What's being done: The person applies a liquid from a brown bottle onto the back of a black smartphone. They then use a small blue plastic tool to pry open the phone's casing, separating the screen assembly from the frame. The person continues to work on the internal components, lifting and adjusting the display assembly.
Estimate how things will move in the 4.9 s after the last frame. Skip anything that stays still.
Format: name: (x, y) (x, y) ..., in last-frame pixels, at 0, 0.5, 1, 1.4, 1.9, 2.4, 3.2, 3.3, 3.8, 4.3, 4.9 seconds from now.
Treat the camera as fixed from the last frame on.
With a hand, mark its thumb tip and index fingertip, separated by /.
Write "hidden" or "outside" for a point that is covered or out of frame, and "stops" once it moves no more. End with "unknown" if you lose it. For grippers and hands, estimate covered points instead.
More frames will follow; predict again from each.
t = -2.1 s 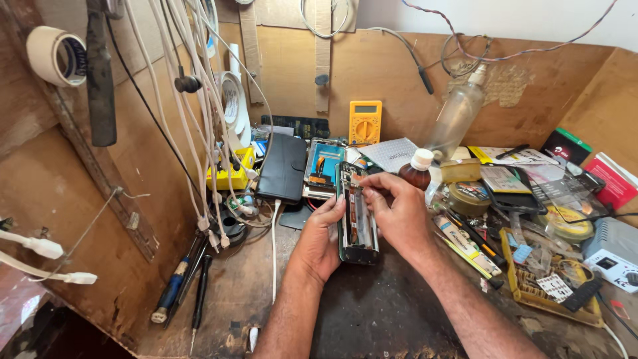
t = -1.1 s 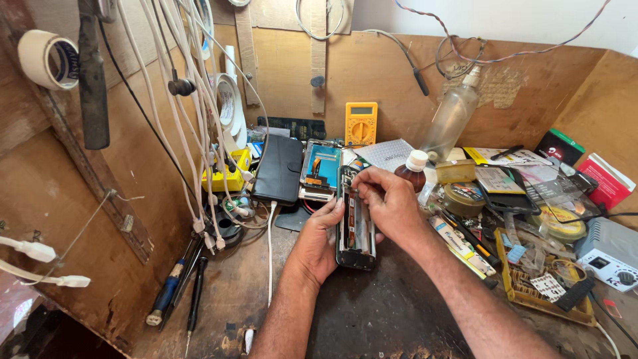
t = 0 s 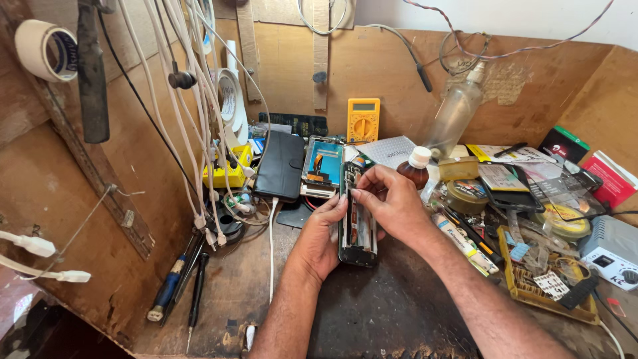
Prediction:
opened black smartphone: (358, 214) (357, 213) (357, 212) (356, 211) (360, 213) (359, 215) (353, 211) (354, 210) (345, 212) (337, 201) (338, 203)
left hand: (344, 195)/(359, 190) (345, 195)/(357, 190) (343, 192)/(360, 188) (341, 192)/(359, 188) (343, 194)/(365, 187) (337, 192)/(367, 192) (348, 207)/(358, 188) (353, 221)/(355, 190) (322, 188)/(352, 188) (330, 193)/(339, 182) (330, 195)/(335, 184)
right hand: (356, 192)/(361, 187) (360, 192)/(367, 188) (376, 195)/(380, 196) (383, 198)/(388, 198) (383, 187)/(390, 187) (362, 185)/(368, 181) (376, 195)/(381, 193) (381, 198)/(384, 196) (379, 212)/(382, 211) (350, 222)/(362, 216) (343, 226)/(355, 222)

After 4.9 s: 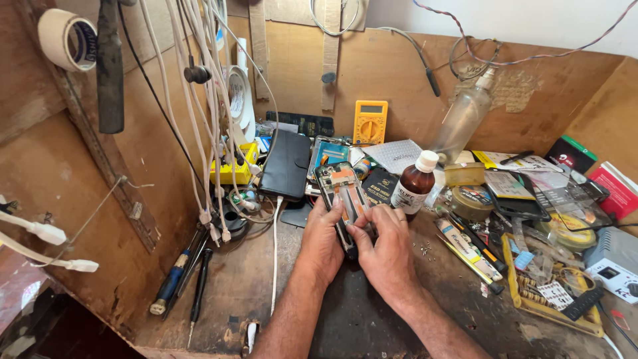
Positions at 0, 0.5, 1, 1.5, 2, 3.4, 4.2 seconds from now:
opened black smartphone: (345, 206) (343, 211) (342, 209) (342, 212) (338, 212) (370, 207) (364, 218)
left hand: (337, 198)/(343, 187) (316, 192)/(344, 185) (318, 194)/(340, 187) (313, 196)/(341, 187) (336, 201)/(344, 193) (360, 227)/(356, 190) (353, 217)/(343, 216)
right hand: (349, 229)/(362, 226) (378, 217)/(384, 203) (350, 233)/(353, 200) (375, 222)/(362, 210) (358, 240)/(346, 229) (397, 217)/(392, 215) (385, 225)/(388, 219)

